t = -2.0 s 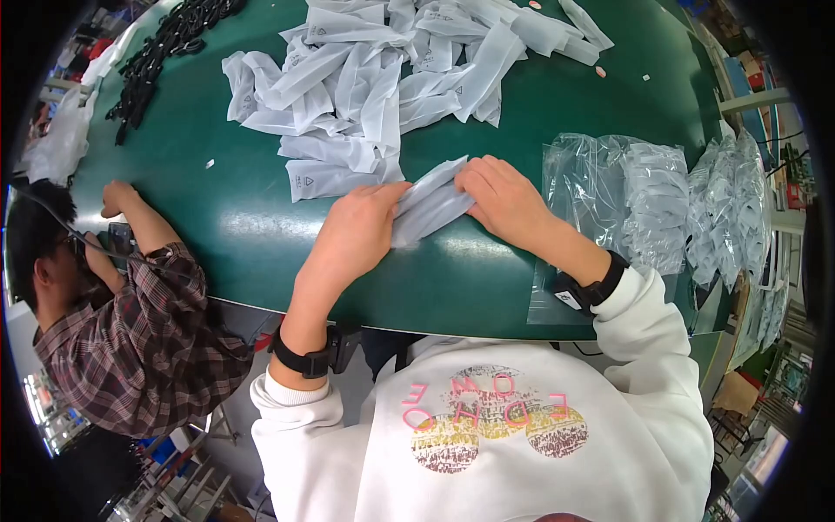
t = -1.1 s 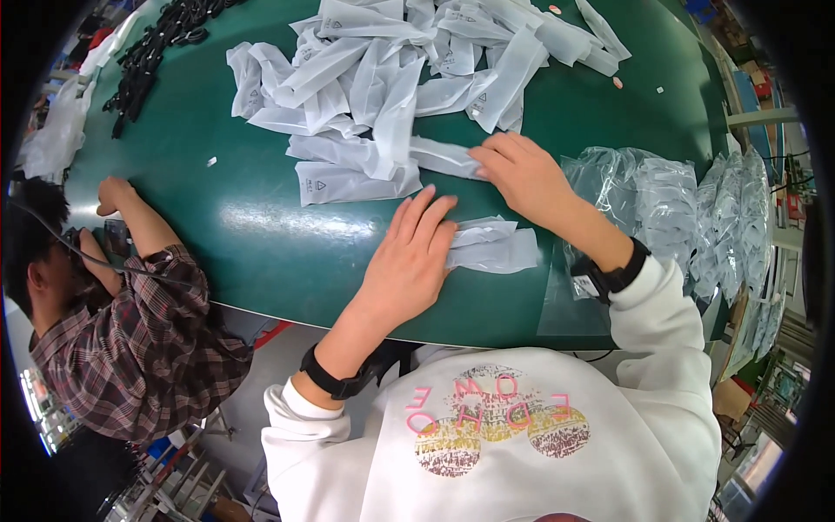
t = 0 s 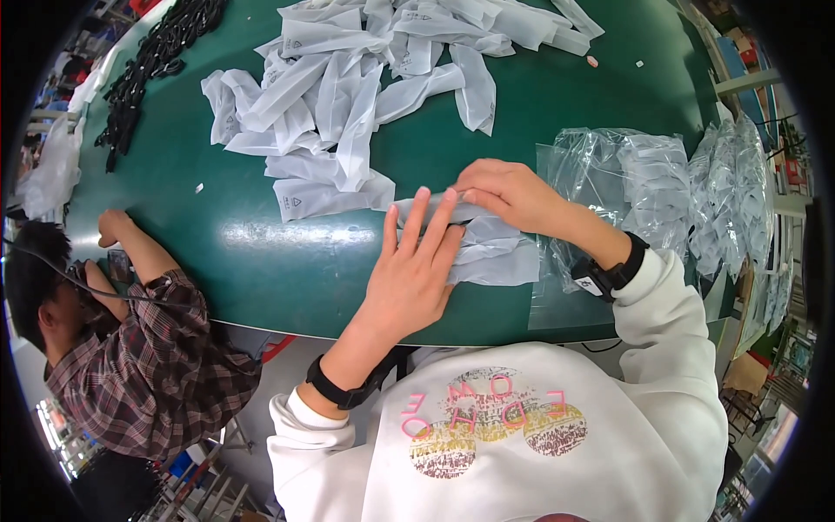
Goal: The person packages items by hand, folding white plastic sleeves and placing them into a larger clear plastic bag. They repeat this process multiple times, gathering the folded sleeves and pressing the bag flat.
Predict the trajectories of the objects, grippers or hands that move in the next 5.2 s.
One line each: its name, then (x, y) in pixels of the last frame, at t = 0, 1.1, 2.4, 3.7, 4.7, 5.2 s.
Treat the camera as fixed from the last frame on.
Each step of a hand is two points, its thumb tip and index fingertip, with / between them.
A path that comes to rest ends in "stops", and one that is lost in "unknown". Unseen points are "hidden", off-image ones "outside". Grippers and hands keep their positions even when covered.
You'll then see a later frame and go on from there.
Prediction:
large clear plastic bag: (620, 198) (620, 198) (655, 226) (649, 202) stops
bundle of white plastic sleeves: (485, 251) (456, 179) (656, 242) hidden hidden hidden
bundle of white plastic sleeves: hidden hidden hidden (362, 194) (439, 225) (416, 249)
white plastic sleeve: hidden hidden hidden (362, 128) (387, 147) hidden
white plastic sleeve: (329, 197) (329, 197) (329, 197) (329, 197) (329, 197) (286, 164)
left hand: (442, 274)/(458, 224) (444, 222)/(435, 150) (623, 262)/(657, 215) (350, 233)/(342, 197) (419, 249)/(414, 209) (397, 286)/(390, 240)
right hand: (469, 205)/(457, 190) (471, 221)/(467, 211) (614, 296)/(632, 298) (435, 114)/(425, 98) (429, 149)/(409, 132) (325, 185)/(310, 168)

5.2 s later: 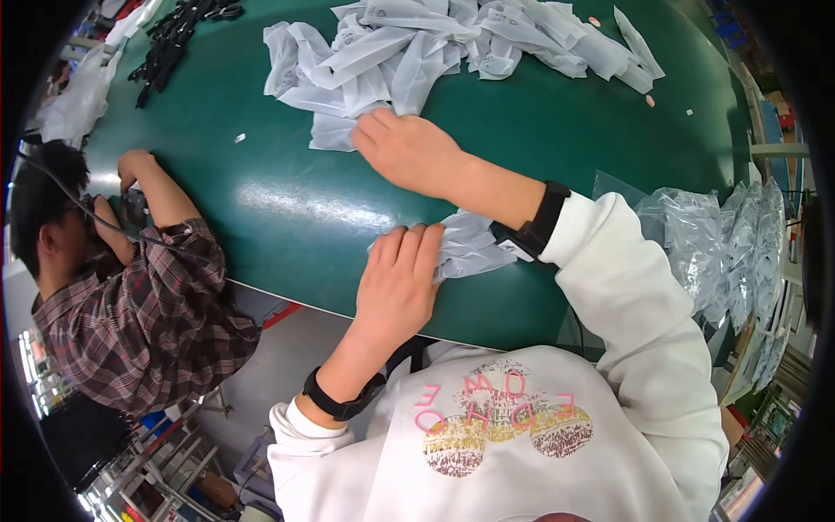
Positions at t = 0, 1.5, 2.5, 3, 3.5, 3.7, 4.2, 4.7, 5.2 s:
large clear plastic bag: (678, 241) (678, 241) (704, 286) (708, 284) (700, 264) (682, 246) (667, 232) stops
bundle of white plastic sleeves: (459, 245) (512, 240) (628, 260) hidden hidden hidden hidden hidden hidden
bundle of white plastic sleeves: hidden hidden hidden hidden hidden hidden (345, 162) (403, 187) (449, 180)
white plastic sleeve: hidden hidden hidden hidden hidden hidden hidden (394, 101) (492, 134)
left hand: (432, 278)/(437, 232) (469, 261)/(504, 202) (594, 279)/(615, 224) (609, 231)/(649, 211) (614, 242)/(630, 174) (571, 228)/(592, 170) (370, 202)/(376, 161) (396, 215)/(395, 182) (470, 176)/(457, 151)
right hand: (379, 163)/(367, 143) (521, 269)/(571, 211) (630, 305)/(656, 287) (608, 320)/(624, 307) (597, 305)/(599, 289) (623, 279)/(629, 251) (393, 181)/(383, 158) (388, 113)/(372, 94) (521, 126)/(511, 112)

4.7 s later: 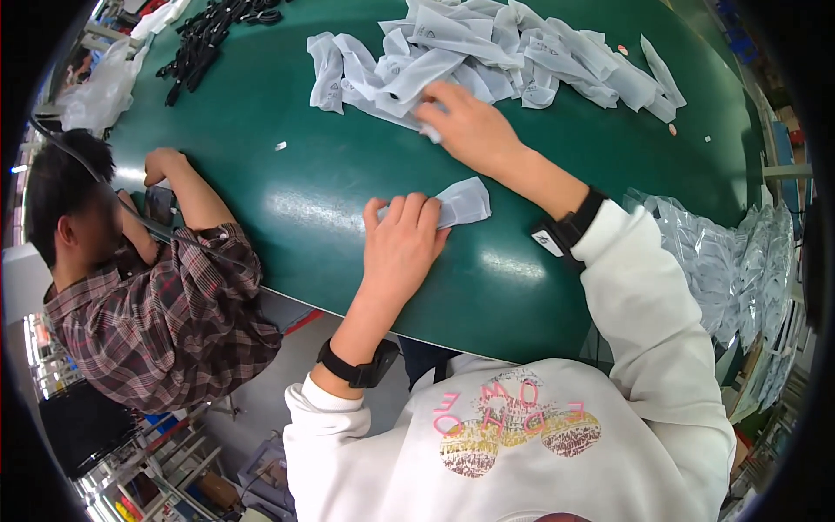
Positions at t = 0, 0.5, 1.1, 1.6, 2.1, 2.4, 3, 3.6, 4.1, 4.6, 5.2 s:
bundle of white plastic sleeves: (444, 206) (498, 205) (448, 230) (468, 226) (492, 218) (504, 243) (477, 245) (414, 175) (438, 174) (482, 186) (523, 246)
white plastic sleeve: (437, 120) (533, 160) (509, 236) (485, 200) hidden hidden hidden hidden hidden hidden hidden
white plastic sleeve: hidden (460, 101) (460, 101) (460, 101) (461, 102) (442, 159) hidden hidden hidden hidden hidden
white plastic sleeve: (381, 107) (381, 107) (381, 107) (381, 107) (381, 107) (381, 107) (385, 116) (497, 137) (518, 236) (490, 223) hidden
white plastic sleeve: hidden hidden hidden hidden hidden hidden hidden hidden (538, 88) (538, 88) (537, 110)
left hand: (435, 233)/(436, 201) (519, 203)/(505, 178) (391, 245)/(385, 222) (450, 228)/(449, 205) (462, 246)/(473, 201) (470, 268)/(493, 225) (452, 284)/(471, 241) (414, 218)/(397, 172) (436, 211)/(424, 164) (479, 219)/(483, 162) (504, 281)/(526, 216)
right hand: (429, 132)/(416, 112) (560, 155)/(552, 140) (538, 235)/(521, 217) (510, 241)/(499, 222) (479, 118)/(466, 95) (470, 165)/(454, 139) (406, 142)/(399, 113) (504, 135)/(530, 133) (493, 259)/(501, 251) (514, 226)/(499, 207) (530, 130)/(527, 114)

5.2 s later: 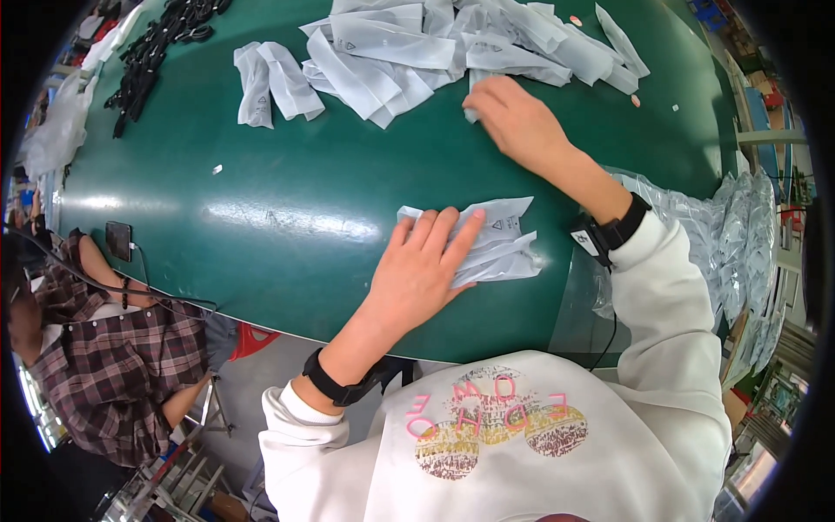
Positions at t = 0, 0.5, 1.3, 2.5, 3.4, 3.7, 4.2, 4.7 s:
large clear plastic bag: (672, 235) (672, 235) (672, 235) (680, 291) (654, 256) stops
bundle of white plastic sleeves: (476, 243) (475, 246) (482, 255) (614, 288) hidden hidden hidden hidden
white plastic sleeve: (479, 94) (462, 179) hidden hidden hidden hidden hidden hidden
bundle of white plastic sleeves: hidden (501, 91) (501, 91) (501, 91) (515, 122) (414, 171) (410, 188) (487, 169)
white plastic sleeve: hidden hidden hidden hidden (547, 71) (525, 89) (530, 152) (499, 175)
left hand: (461, 280)/(475, 211) (461, 282)/(473, 216) (470, 299)/(485, 231) (589, 315)/(621, 267) (490, 148)/(486, 127) (419, 163)/(416, 151) (401, 213)/(387, 184) (482, 190)/(472, 164)
right hand: (477, 115)/(470, 98) (496, 195)/(482, 168) (513, 307)/(536, 248) (588, 341)/(597, 341) (560, 76)/(560, 46) (545, 122)/(551, 100) (529, 175)/(543, 143) (497, 211)/(505, 179)

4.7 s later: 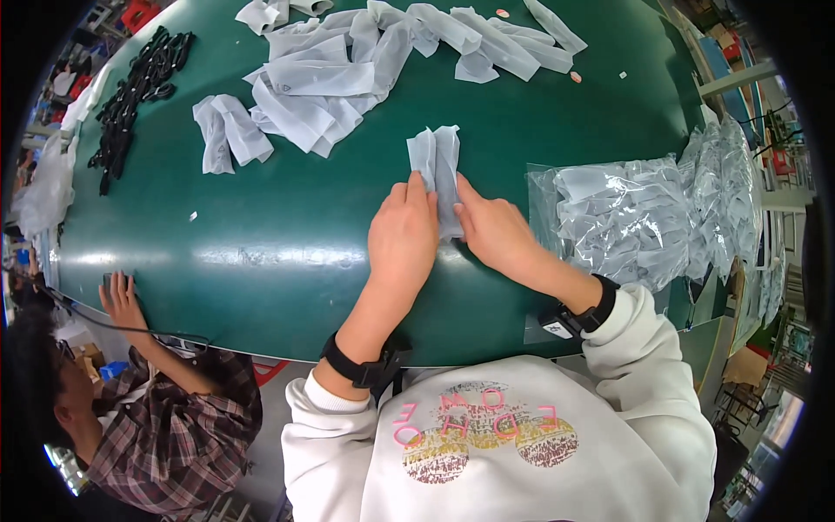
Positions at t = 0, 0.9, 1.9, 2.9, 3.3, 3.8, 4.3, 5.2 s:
large clear plastic bag: (611, 224) (611, 224) (611, 224) (611, 224) (611, 224) (611, 224) (611, 224) (646, 245)
bundle of white plastic sleeves: (432, 176) (476, 190) (461, 236) (453, 195) (459, 189) (409, 158) (445, 172) (581, 289)
white plastic sleeve: (475, 65) (475, 65) (428, 197) hidden hidden hidden hidden hidden
white plastic sleeve: (500, 46) (500, 46) (500, 46) (465, 216) hidden hidden hidden hidden
white plastic sleeve: hidden hidden hidden (447, 41) (464, 38) (493, 158) (490, 178) hidden
left hand: (430, 197)/(417, 175) (457, 232)/(458, 185) (423, 255)/(451, 215) (447, 232)/(439, 173) (458, 238)/(454, 176) (409, 200)/(391, 144) (450, 216)/(424, 158) (525, 299)/(575, 249)
right hand: (450, 215)/(455, 183) (467, 244)/(470, 233) (488, 198)/(459, 175) (463, 232)/(475, 186) (447, 58)/(449, 44) (485, 207)/(500, 192) (453, 255)/(450, 216) (608, 285)/(618, 278)

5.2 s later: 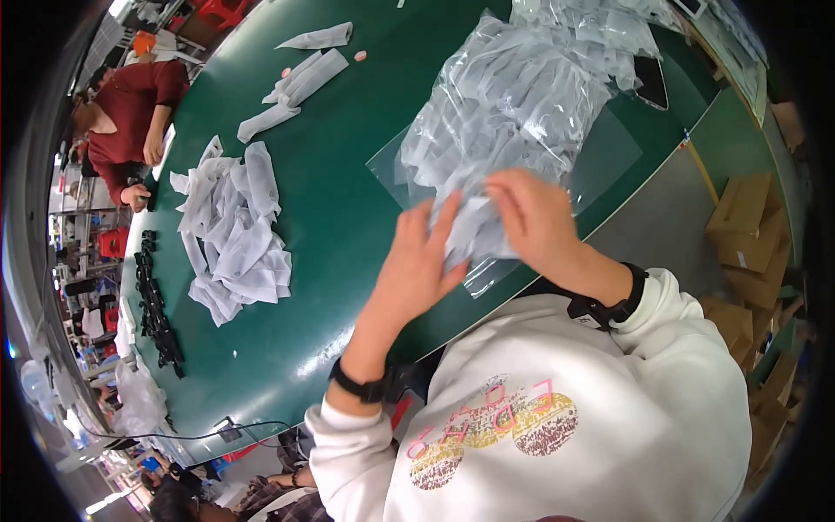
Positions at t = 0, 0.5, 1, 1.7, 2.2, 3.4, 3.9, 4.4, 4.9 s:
large clear plastic bag: (502, 124) (494, 118) (479, 126) (481, 116) stops
bundle of white plastic sleeves: (472, 222) (495, 166) hidden hidden hidden hidden hidden hidden hidden
white plastic sleeve: hidden hidden hidden (286, 228) (340, 267) (373, 286) (365, 291) (386, 274) (369, 289)
white plastic sleeve: hidden hidden hidden (308, 258) (280, 265) (343, 276) (360, 254) (354, 273) (356, 278)
left hand: (455, 261)/(448, 192) (476, 155)/(436, 106) (475, 164)/(408, 126) (303, 271)/(285, 248) (315, 285)/(277, 273) (357, 306)/(339, 292) (368, 304)/(350, 291) (379, 298)/(361, 291) (381, 305)/(336, 280)
right hand: (495, 196)/(493, 183) (470, 234)/(464, 220) (445, 137)/(426, 86) (300, 212)/(271, 210) (366, 258)/(332, 256) (369, 280)/(351, 266) (381, 294)/(328, 282) (379, 263)/(351, 248) (401, 273)/(357, 270)

